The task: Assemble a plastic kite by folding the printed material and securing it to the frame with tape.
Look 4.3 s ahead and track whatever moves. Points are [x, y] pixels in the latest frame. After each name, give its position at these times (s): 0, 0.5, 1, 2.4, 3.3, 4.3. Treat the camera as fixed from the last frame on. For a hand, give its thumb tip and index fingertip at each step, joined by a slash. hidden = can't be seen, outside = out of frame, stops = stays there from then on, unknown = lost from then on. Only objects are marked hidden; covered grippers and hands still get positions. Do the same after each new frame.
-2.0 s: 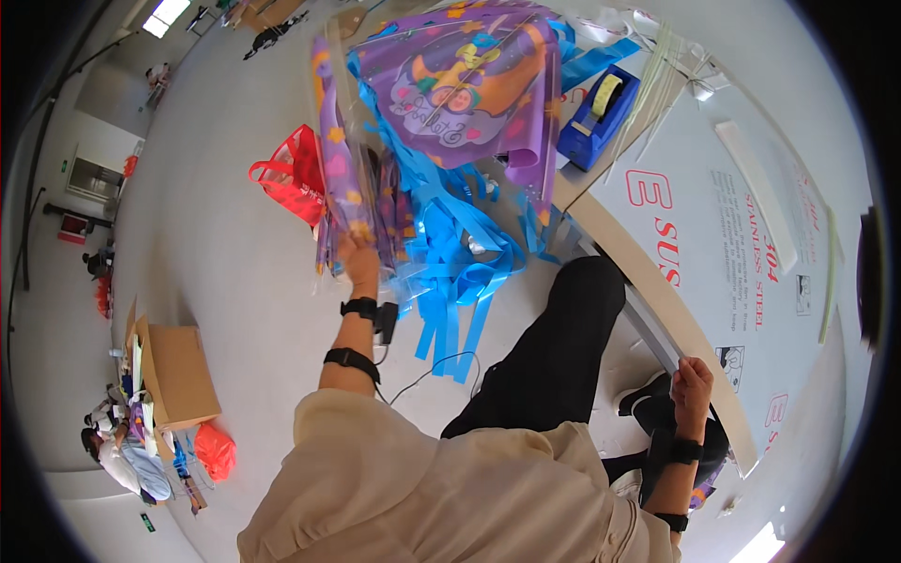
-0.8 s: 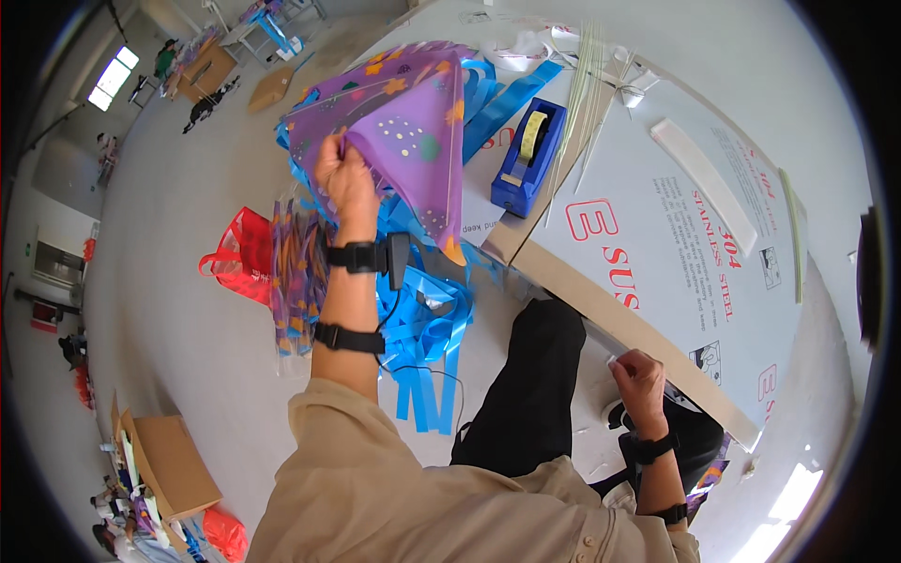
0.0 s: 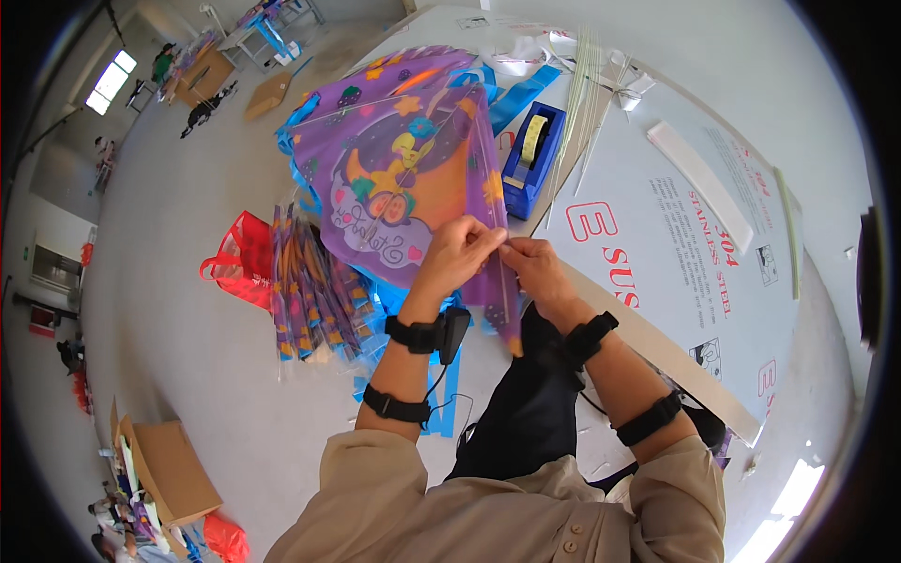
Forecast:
purple cartoon kite with blue tails: [405, 176] [406, 170] [408, 174] [382, 205] [656, 382] [752, 387]
left hand: [497, 241]/[486, 244] [493, 239]/[488, 244] [492, 242]/[485, 249] [472, 318]/[462, 322] [622, 279]/[690, 191] [802, 286]/[815, 270]
right hand: [500, 252]/[496, 259] [495, 260]/[492, 271] [493, 264]/[491, 273] [498, 195]/[513, 207] [724, 433]/[701, 457] unknown

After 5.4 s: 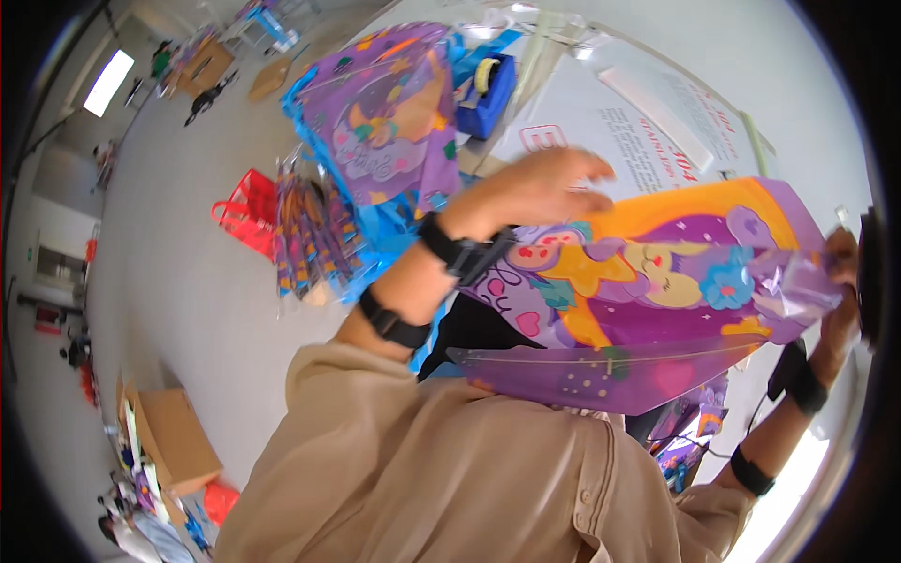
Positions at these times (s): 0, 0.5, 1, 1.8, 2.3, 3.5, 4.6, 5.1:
purple cartoon kite with blue tails: [648, 281] [676, 333] [716, 262] [737, 272] [725, 280] [741, 206] hidden [682, 198]
left hand: [602, 213]/[605, 193] [617, 339]/[603, 328] [718, 191]/[705, 167] [723, 223]/[729, 229] [739, 259]/[740, 253] unknown

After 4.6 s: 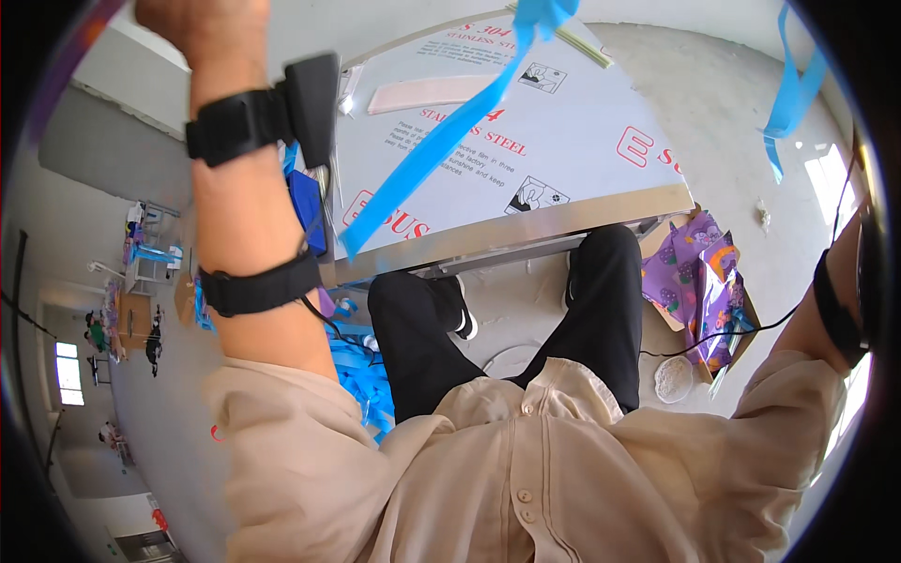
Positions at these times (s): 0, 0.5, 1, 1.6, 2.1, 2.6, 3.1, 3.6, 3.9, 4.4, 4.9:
purple cartoon kite with blue tails: hidden [481, 152] [479, 194] [476, 167] [474, 181] [479, 181] [477, 176] [482, 172] [475, 167] [478, 171] [483, 167]
left hand: outside [407, 185]/[404, 183] [404, 236]/[405, 235] [408, 214]/[404, 214] [411, 227]/[414, 233] [475, 252]/[462, 216] [556, 193]/[558, 174] [616, 197]/[622, 180] [571, 193]/[580, 182] [576, 192]/[583, 181] [508, 220]/[514, 198]

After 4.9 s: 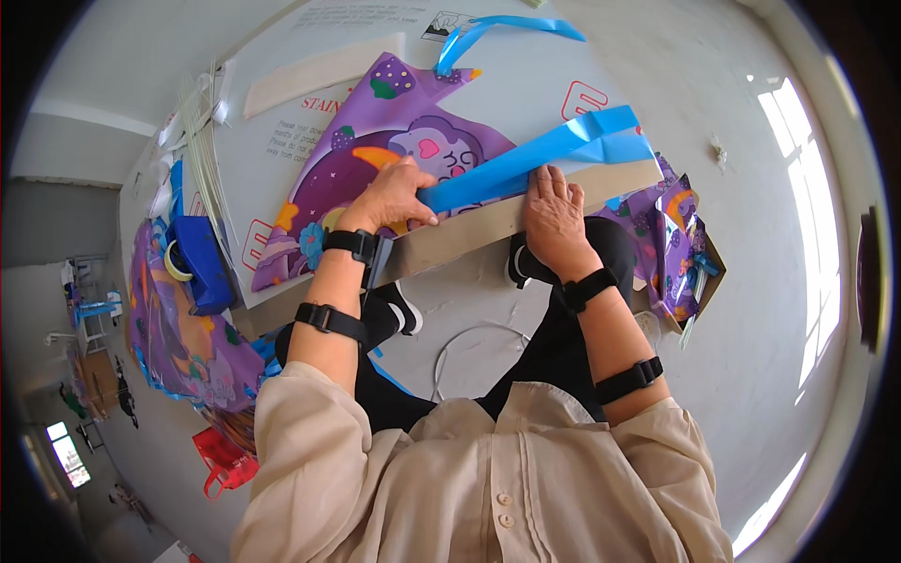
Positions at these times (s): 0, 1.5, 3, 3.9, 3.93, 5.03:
purple cartoon kite with blue tails: [387, 162] [370, 175] [376, 176] stops
left hand: [430, 224]/[434, 193] [325, 247]/[322, 243] [367, 268]/[322, 237] stops
right hand: [537, 210]/[539, 172] [319, 242]/[314, 226] [400, 225]/[399, 208] [427, 194]/[422, 174] [430, 192]/[420, 175] [464, 211]/[470, 198]

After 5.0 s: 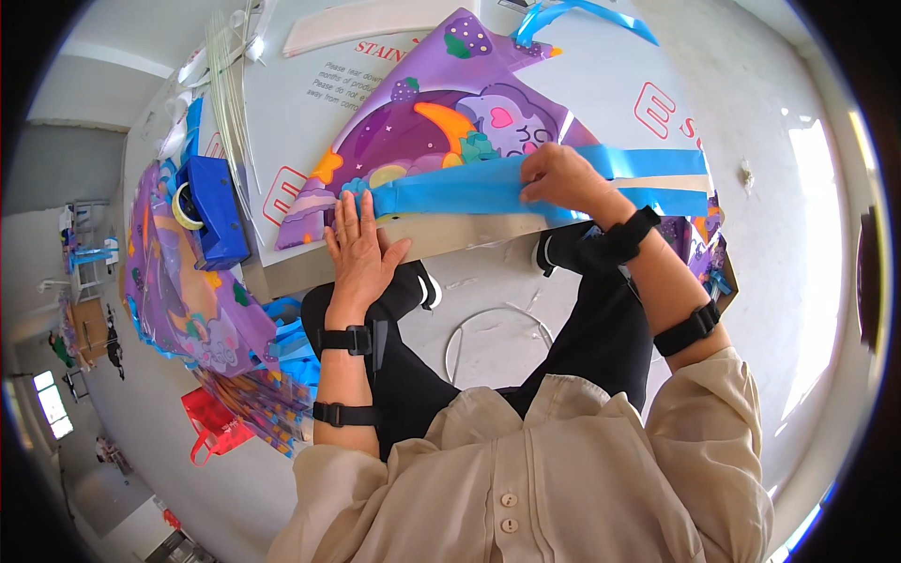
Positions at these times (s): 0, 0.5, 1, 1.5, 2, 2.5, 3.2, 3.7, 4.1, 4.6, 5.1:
left hand: [406, 242]/[363, 192] [404, 242]/[364, 192] [394, 212]/[351, 175] [395, 209]/[364, 173] [552, 169]/[562, 163] [575, 156]/[560, 170] [561, 172]/[556, 168] [460, 177]/[448, 177] [442, 166]/[430, 165] [434, 172]/[426, 166] [511, 211]/[503, 160]
right hand: [528, 190]/[535, 177] [563, 167]/[575, 154] [568, 164]/[579, 140] [567, 163]/[579, 140] [594, 171]/[595, 138] [616, 180]/[621, 159] [574, 167]/[562, 161] [562, 161]/[567, 161] [559, 154]/[569, 159] stops

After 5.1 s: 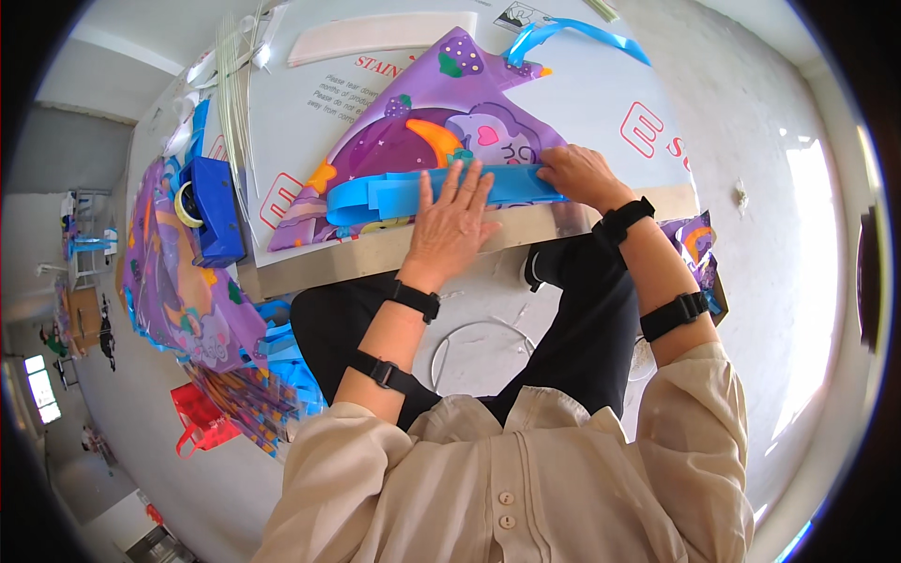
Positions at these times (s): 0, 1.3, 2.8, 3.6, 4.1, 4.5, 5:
left hand: [494, 226]/[488, 176] [383, 241]/[365, 201] [387, 244]/[388, 203] [361, 208]/[368, 198] [363, 183]/[356, 175] [395, 169]/[389, 166] [391, 170]/[383, 167]
right hand: [545, 172]/[552, 171] [543, 203]/[523, 168] [532, 201]/[526, 170] [544, 167]/[540, 163] [523, 138]/[527, 137] [537, 141]/[542, 137] [504, 178]/[508, 127]

